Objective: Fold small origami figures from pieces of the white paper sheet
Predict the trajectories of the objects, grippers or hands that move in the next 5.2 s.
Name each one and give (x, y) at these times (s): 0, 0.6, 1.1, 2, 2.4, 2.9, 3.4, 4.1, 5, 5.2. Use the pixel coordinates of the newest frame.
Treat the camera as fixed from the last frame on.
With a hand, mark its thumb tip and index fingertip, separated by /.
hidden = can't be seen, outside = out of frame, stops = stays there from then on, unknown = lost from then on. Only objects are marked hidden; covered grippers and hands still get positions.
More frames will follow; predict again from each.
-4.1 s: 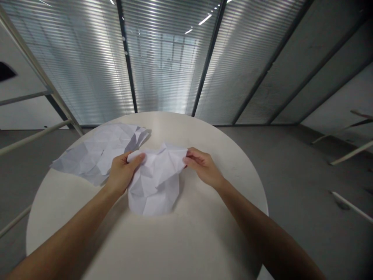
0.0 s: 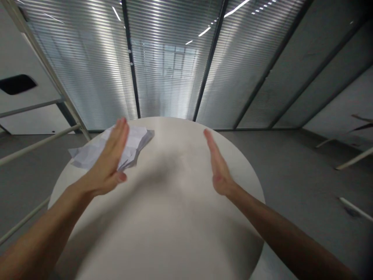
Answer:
creased white paper sheet: (129, 145) (129, 145) (129, 145) (113, 143) (116, 133) (167, 175) (176, 169) (176, 172) (174, 172) (170, 167)
left hand: (127, 176)/(129, 129) (153, 215)/(162, 179) unknown
right hand: (217, 175)/(210, 134) (183, 221)/(173, 182) (182, 187)/(178, 184) (183, 186)/(180, 186) (181, 183)/(182, 160) (191, 187)/(178, 181) (198, 178)/(192, 174) (178, 186)/(174, 163) (190, 206)/(184, 174) (193, 203)/(183, 174)

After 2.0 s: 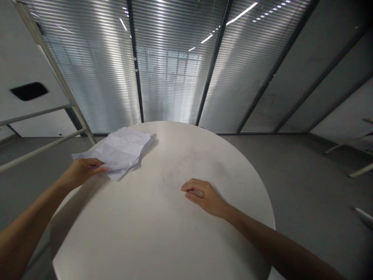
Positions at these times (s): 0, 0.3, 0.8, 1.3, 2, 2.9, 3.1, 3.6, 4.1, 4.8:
creased white paper sheet: (119, 150) (124, 143) (172, 183) (180, 177) (180, 178) (179, 179) (174, 174) (176, 169) (180, 185) (173, 169)
left hand: (108, 168)/(103, 170) (109, 152)/(109, 149) (183, 234)/(192, 218) (155, 189)/(154, 193) (177, 202)/(178, 174) (171, 202)/(174, 185) (166, 192)/(170, 190) (156, 160)/(152, 160) (160, 219)/(172, 186) (159, 182)/(161, 180)
right hand: (187, 194)/(183, 194) (185, 190)/(186, 167) (195, 194)/(181, 187) (202, 185)/(195, 181) (181, 193)/(177, 169) (194, 214)/(188, 181) (196, 211)/(186, 180) (190, 164)/(193, 150) (187, 175)/(185, 171) (187, 184)/(185, 175)

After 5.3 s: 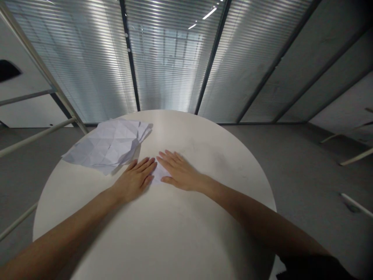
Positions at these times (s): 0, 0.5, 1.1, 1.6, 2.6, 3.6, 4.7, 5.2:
creased white paper sheet: (160, 172) (163, 171) (151, 160) (161, 166) (163, 173) (166, 175) (166, 176) (166, 180)
left hand: (152, 177)/(157, 164) (152, 184)/(151, 162) (146, 173)/(147, 159) (156, 190)/(158, 189) (155, 218)/(172, 199) (157, 186)/(156, 186) (157, 174)/(162, 171) (159, 180)/(167, 175)
right hand: (163, 178)/(161, 160) (173, 178)/(170, 158) (162, 158)/(160, 160) (178, 186)/(175, 184) (188, 187)/(182, 177) (171, 188)/(172, 181) (181, 177)/(172, 173) (174, 184)/(165, 174)

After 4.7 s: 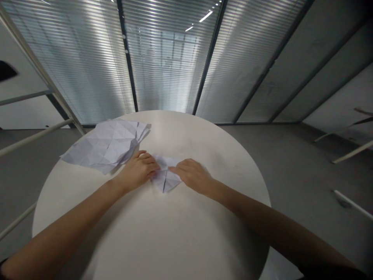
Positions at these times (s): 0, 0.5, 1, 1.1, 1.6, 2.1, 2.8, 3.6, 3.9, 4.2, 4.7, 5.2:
creased white paper sheet: (165, 173) (164, 177) (168, 174) (168, 174) (168, 177) (169, 156) (168, 167) (163, 166) (162, 164) (165, 143) (164, 156) (166, 160)
left hand: (156, 171)/(160, 169) (158, 177)/(165, 172) (153, 174)/(150, 176) (155, 174)/(150, 176) (154, 181)/(159, 162) (149, 155)/(151, 159) (150, 168)/(154, 161) (141, 177)/(152, 174) (144, 172)/(152, 171) (147, 157)/(139, 149) (167, 168)/(160, 157) (167, 169)/(165, 164)
right hand: (179, 174)/(170, 170) (172, 181)/(164, 172) (190, 176)/(190, 177) (185, 176)/(188, 171) (181, 179)/(179, 168) (187, 157)/(182, 161) (190, 169)/(186, 161) (175, 181)/(177, 174) (170, 175)/(169, 172) (176, 159)/(172, 160) (170, 159)/(171, 158) (164, 161)/(170, 159)

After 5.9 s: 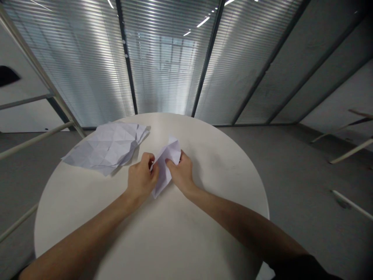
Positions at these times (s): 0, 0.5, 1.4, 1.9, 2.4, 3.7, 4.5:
creased white paper sheet: (166, 166) (163, 182) (163, 185) (162, 186) (163, 185) (166, 178) (166, 176)
left hand: (154, 163)/(154, 161) (147, 176)/(153, 174) (150, 180)/(144, 185) (148, 178)/(164, 173) (154, 184)/(159, 173) (155, 185)/(158, 183) (154, 173)/(154, 172)
right hand: (169, 159)/(170, 157) (179, 173)/(168, 172) (176, 176)/(181, 179) (174, 181)/(164, 180) (173, 179)/(175, 177) (181, 181)/(175, 183) (178, 173)/(177, 171)

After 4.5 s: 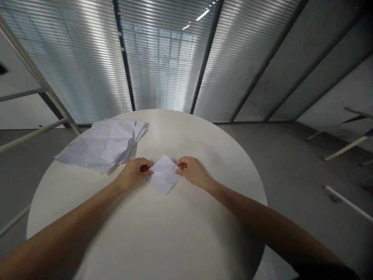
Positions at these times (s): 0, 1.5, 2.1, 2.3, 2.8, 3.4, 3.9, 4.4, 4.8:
creased white paper sheet: (164, 174) (163, 178) (170, 159) (167, 162) (170, 163) (164, 172) (162, 178) stops
left hand: (152, 172)/(152, 171) (161, 186)/(154, 161) (175, 179)/(167, 163) (174, 176)/(166, 160) (168, 176)/(165, 161) (154, 167)/(157, 166) (150, 183)/(158, 181) (157, 173)/(150, 175) (154, 173)/(164, 169)
right hand: (177, 171)/(176, 169) (167, 186)/(163, 170) (166, 163)/(169, 161) (169, 156)/(168, 162) (168, 164)/(169, 157) (168, 166)/(167, 163) (173, 183)/(167, 181) (169, 172)/(172, 173) (168, 172)/(167, 165)

